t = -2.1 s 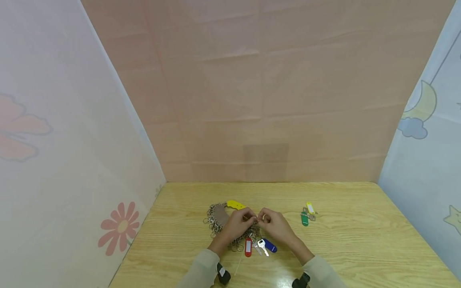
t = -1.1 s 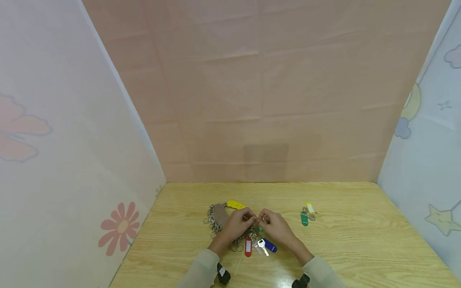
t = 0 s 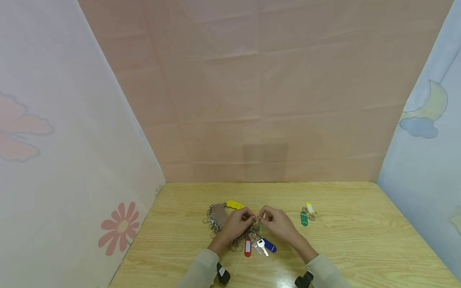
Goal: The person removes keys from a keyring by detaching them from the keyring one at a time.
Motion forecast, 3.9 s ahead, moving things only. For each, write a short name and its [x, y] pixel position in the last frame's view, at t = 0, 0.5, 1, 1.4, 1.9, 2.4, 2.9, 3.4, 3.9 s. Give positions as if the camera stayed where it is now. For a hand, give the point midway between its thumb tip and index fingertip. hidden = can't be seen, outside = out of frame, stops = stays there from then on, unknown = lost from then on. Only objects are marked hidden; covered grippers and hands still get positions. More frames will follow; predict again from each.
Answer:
key with light green tag: [260, 226] [263, 222] [267, 218] [272, 215] [280, 211] [291, 206] [301, 205] [311, 205] [322, 208]
right hand: [263, 222] [266, 219] [270, 216] [275, 213] [284, 207] [296, 203] [307, 200] [317, 200] [329, 201]

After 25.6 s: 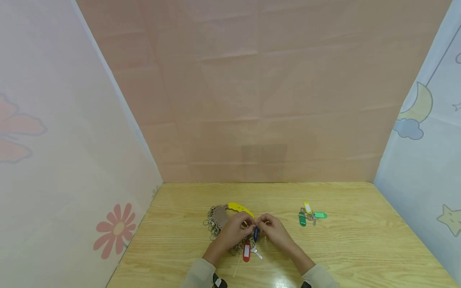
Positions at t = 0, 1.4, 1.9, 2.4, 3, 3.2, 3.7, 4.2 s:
key with blue tag: [256, 234] [258, 235] [257, 239] [257, 235] [259, 228] [260, 227] [262, 222] [266, 219]
right hand: [260, 225] [262, 229] [262, 232] [262, 230] [265, 223] [266, 221] [268, 218] [271, 216]

